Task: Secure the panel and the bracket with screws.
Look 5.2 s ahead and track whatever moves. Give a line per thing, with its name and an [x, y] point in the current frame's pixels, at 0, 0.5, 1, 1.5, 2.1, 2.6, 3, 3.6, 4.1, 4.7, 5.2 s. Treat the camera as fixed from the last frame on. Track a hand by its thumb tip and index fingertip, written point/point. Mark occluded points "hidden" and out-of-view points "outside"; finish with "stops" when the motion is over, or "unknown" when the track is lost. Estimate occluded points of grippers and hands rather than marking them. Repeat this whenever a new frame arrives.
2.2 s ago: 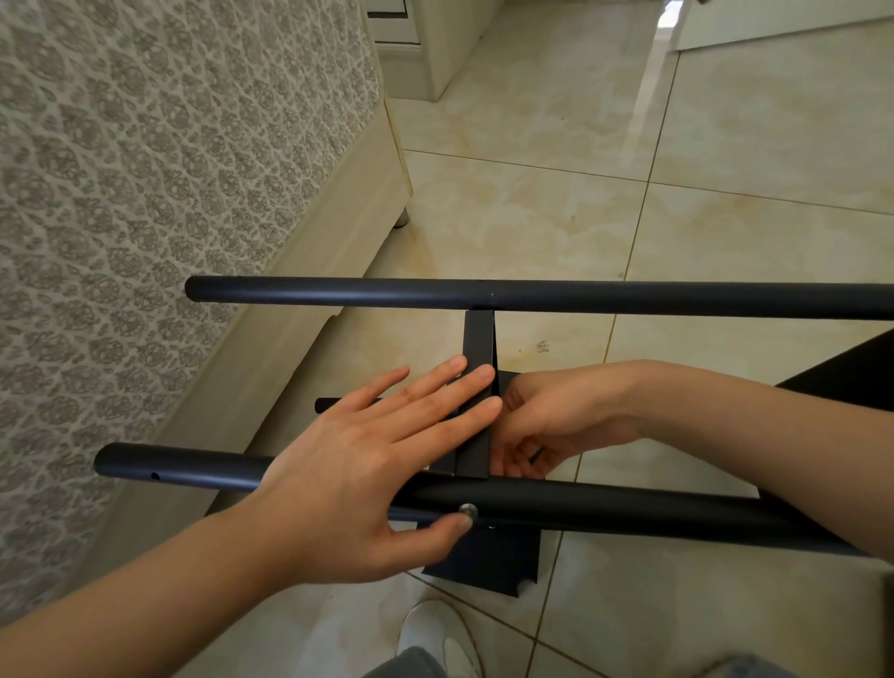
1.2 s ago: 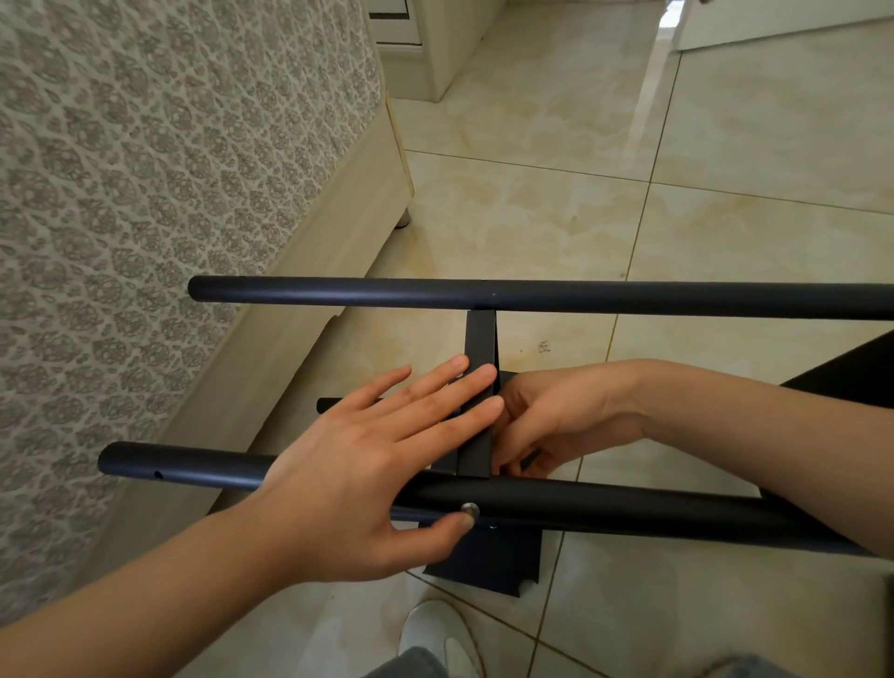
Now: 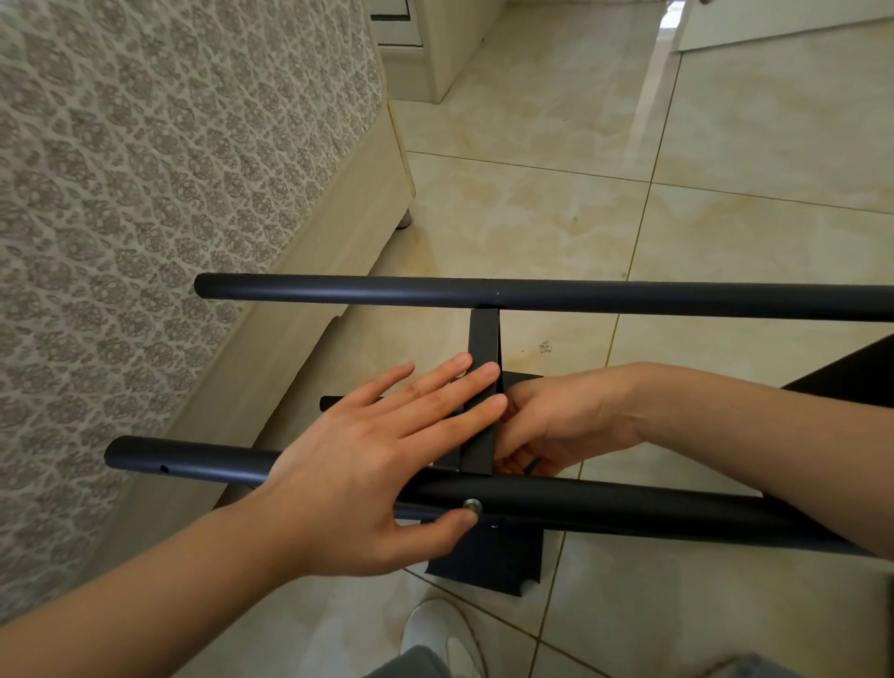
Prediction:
black four-post shelf rack: [482, 410] [484, 407] [485, 409] [488, 424] [504, 441] [504, 431] [533, 395] [708, 272] hidden hidden outside
left hand: [474, 503]/[501, 391] [475, 500]/[502, 389] [481, 499]/[508, 387] [480, 507]/[494, 402] [442, 539]/[442, 524] [397, 444]/[414, 435] [429, 383]/[432, 359] [728, 50]/[654, 43] unknown
right hand: [481, 463]/[463, 474] [484, 462]/[470, 474] [498, 462]/[479, 471] [538, 475]/[508, 464] [579, 506]/[538, 461] [585, 487]/[545, 450] [632, 437]/[588, 400] [872, 368]/[814, 297] unknown

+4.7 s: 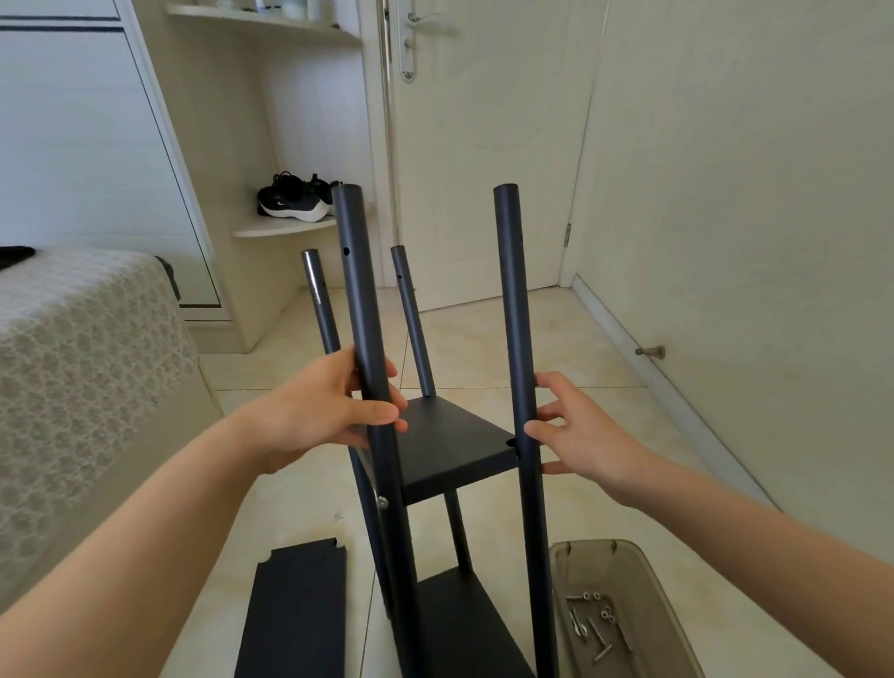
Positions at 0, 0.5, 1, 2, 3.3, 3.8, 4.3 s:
black four-post shelf rack: [440, 445] [422, 437] [408, 440] [397, 445] [405, 439] stops
left hand: [395, 413]/[396, 377] [374, 427]/[376, 390] [342, 458]/[349, 423] [421, 515]/[422, 535] [475, 513]/[440, 489] [479, 531]/[453, 497] [477, 523]/[459, 499]
right hand: [525, 418]/[520, 374] [501, 443]/[507, 402] [473, 460]/[478, 410] [460, 467]/[458, 447] [470, 446]/[466, 424] [471, 450]/[470, 430] [473, 450]/[469, 434]

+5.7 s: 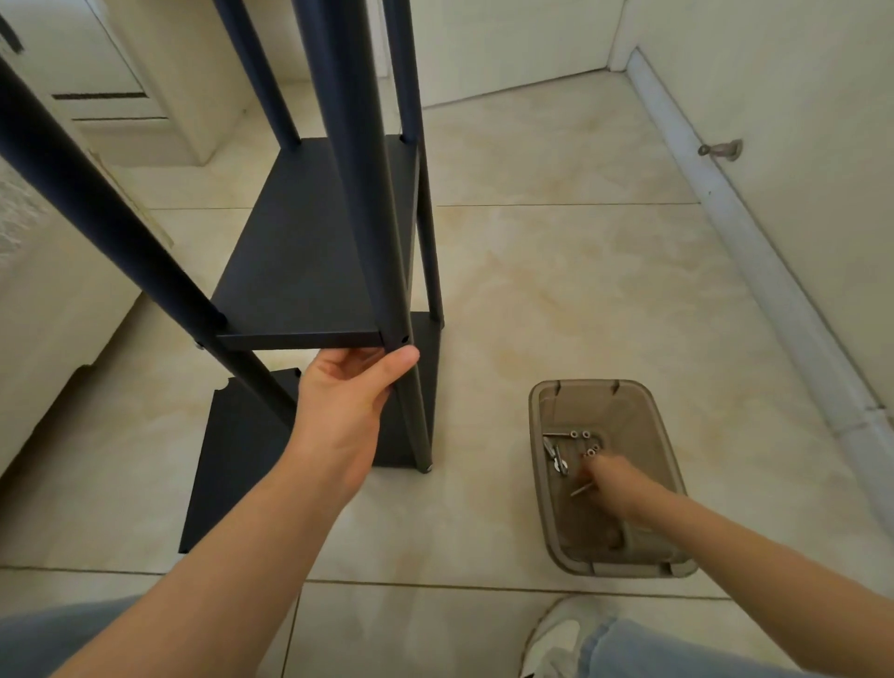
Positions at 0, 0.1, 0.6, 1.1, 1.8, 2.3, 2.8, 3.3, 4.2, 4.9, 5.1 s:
black four-post shelf rack: [319, 245] [318, 246] [320, 247] [312, 240] [315, 239] [319, 237] [316, 240] [310, 240] [296, 236] stops
silver screw: [581, 489] [581, 489] [582, 493] [555, 429] [382, 356] [379, 351] [375, 351] [368, 348] [363, 347] stops
left hand: [406, 351]/[391, 326] [407, 351]/[392, 327] [407, 353]/[392, 330] [416, 353]/[398, 322] [422, 351]/[398, 326] [419, 359]/[402, 329] [395, 358]/[398, 346] [389, 347]/[393, 338] [356, 328]/[398, 329] [368, 329]/[396, 332] [368, 328]/[395, 335]
right hand: [591, 486]/[584, 480] [593, 487]/[584, 479] [594, 486]/[587, 482] [577, 445]/[576, 442] [427, 369]/[426, 380] [432, 360]/[421, 368] [417, 375]/[413, 353] [416, 362]/[411, 355] [402, 353]/[401, 322] [407, 347]/[399, 287] [404, 348]/[396, 289]

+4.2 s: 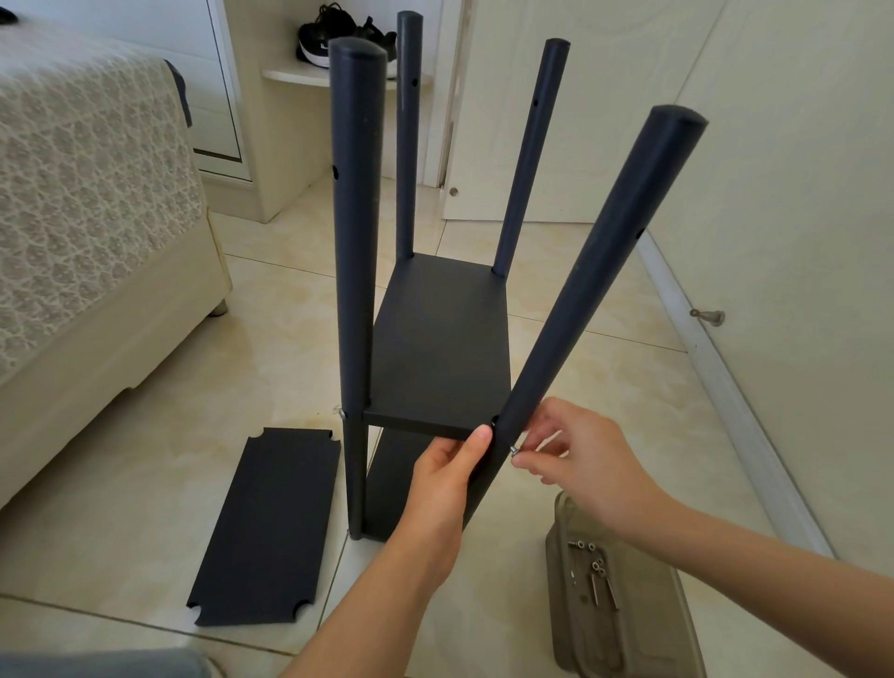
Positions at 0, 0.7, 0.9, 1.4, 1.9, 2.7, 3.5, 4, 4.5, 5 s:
left hand: [485, 428]/[499, 430] [483, 427]/[498, 433] [484, 427]/[497, 435] [485, 427]/[497, 427] [485, 432]/[498, 428] [490, 444]/[493, 433] [504, 474]/[482, 424] [502, 453]/[487, 413] [502, 448]/[476, 384] [496, 448]/[468, 398]
right hand: [506, 452]/[514, 428] [511, 448]/[516, 400] [509, 449]/[516, 403] [507, 446]/[516, 410] [503, 444]/[515, 407] [501, 448]/[494, 400] [496, 456]/[486, 415] [495, 416]/[485, 419] [482, 410]/[475, 423] [533, 440]/[525, 441]

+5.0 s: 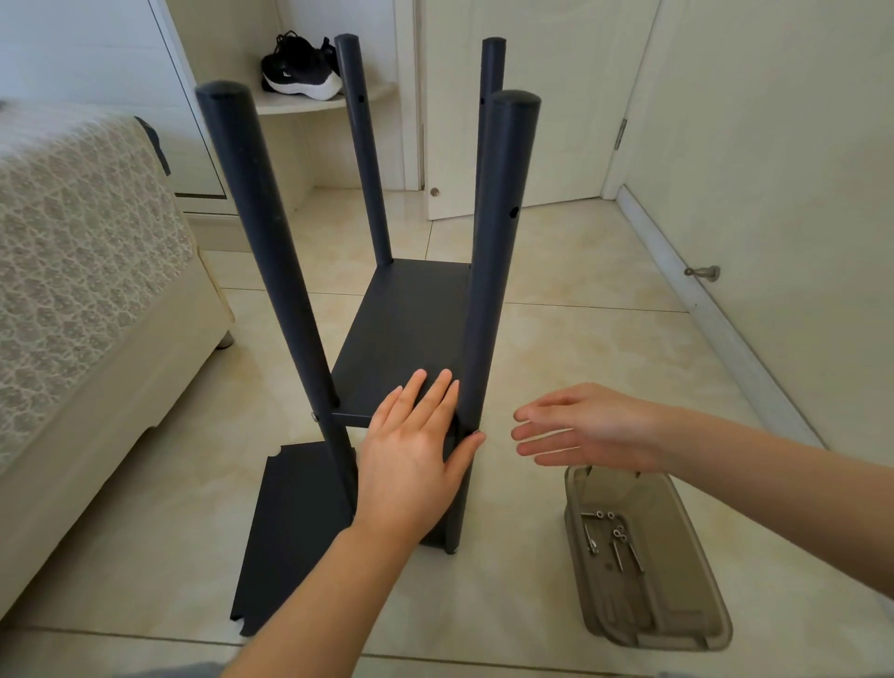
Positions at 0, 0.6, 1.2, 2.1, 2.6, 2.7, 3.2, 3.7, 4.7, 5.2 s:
black four-post shelf rack: [408, 340] [418, 342] [433, 347] [435, 347] [426, 344] [424, 345] [399, 331] [361, 312] [292, 391] [281, 432]
silver screw: hidden hidden hidden hidden hidden hidden hidden hidden [321, 438] [289, 491]
left hand: [482, 429]/[454, 388] [478, 425]/[450, 398] [477, 424]/[451, 394] [478, 424]/[454, 393] [484, 426]/[457, 397] [479, 430]/[455, 389] [463, 422]/[440, 379] [437, 363]/[417, 342] [317, 442]/[305, 417] [281, 496]/[284, 475]
right hand: [519, 417]/[515, 420] [617, 532]/[615, 540] [621, 535]/[616, 536] [611, 534]/[604, 527] [604, 519]/[597, 517] [595, 508]/[593, 507] [497, 418]/[491, 429] [453, 374]/[445, 384] [372, 417]/[370, 417] [343, 461]/[341, 459]

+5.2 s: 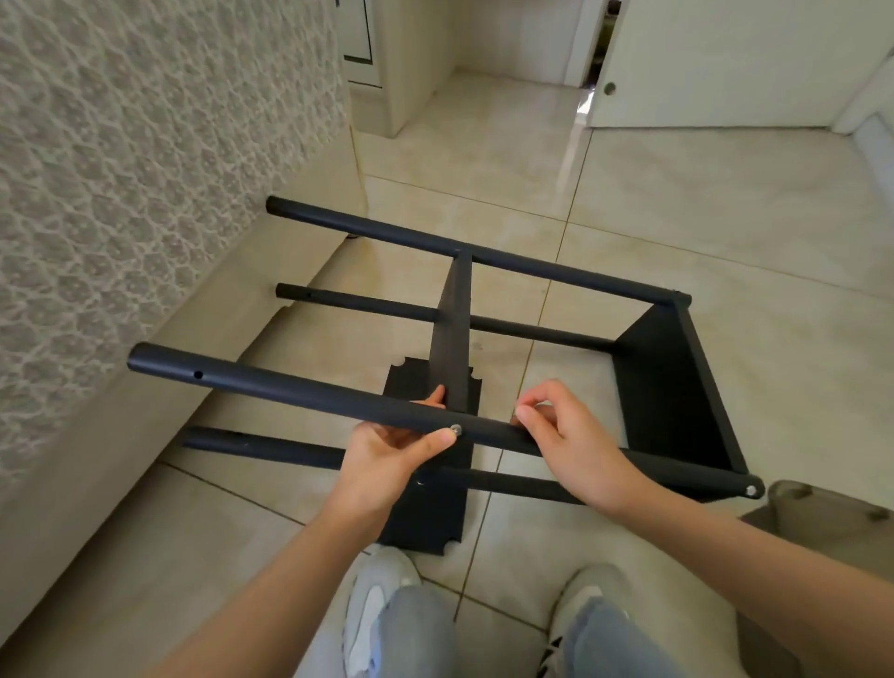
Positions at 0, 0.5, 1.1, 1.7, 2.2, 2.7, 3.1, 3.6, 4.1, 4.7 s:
black four-post shelf rack: [451, 356] [444, 372] [444, 356] [444, 350] [453, 338] [454, 340] [452, 353] [438, 378] [431, 385] [430, 386]
silver screw: [455, 429] [441, 445] [436, 433] [435, 432] [437, 428] [439, 424] [445, 456] [433, 491] [425, 494] [423, 495]
small silver nut: hidden hidden hidden hidden hidden [483, 360] [487, 388] [468, 420] hidden hidden
left hand: [452, 435]/[446, 407] [437, 450]/[433, 423] [433, 432]/[421, 410] [432, 432]/[403, 408] [445, 418]/[476, 338] [445, 421]/[472, 354] [452, 456]/[473, 376] [441, 491]/[460, 411] [433, 492]/[454, 391] [431, 492]/[452, 394]
right hand: [516, 408]/[513, 405] [496, 420]/[494, 419] [434, 385]/[438, 390] [444, 383]/[444, 386] [480, 354]/[470, 355] [482, 356]/[466, 362] [487, 383]/[472, 392] [467, 416]/[453, 425] [430, 463]/[420, 472] [426, 471]/[417, 480]

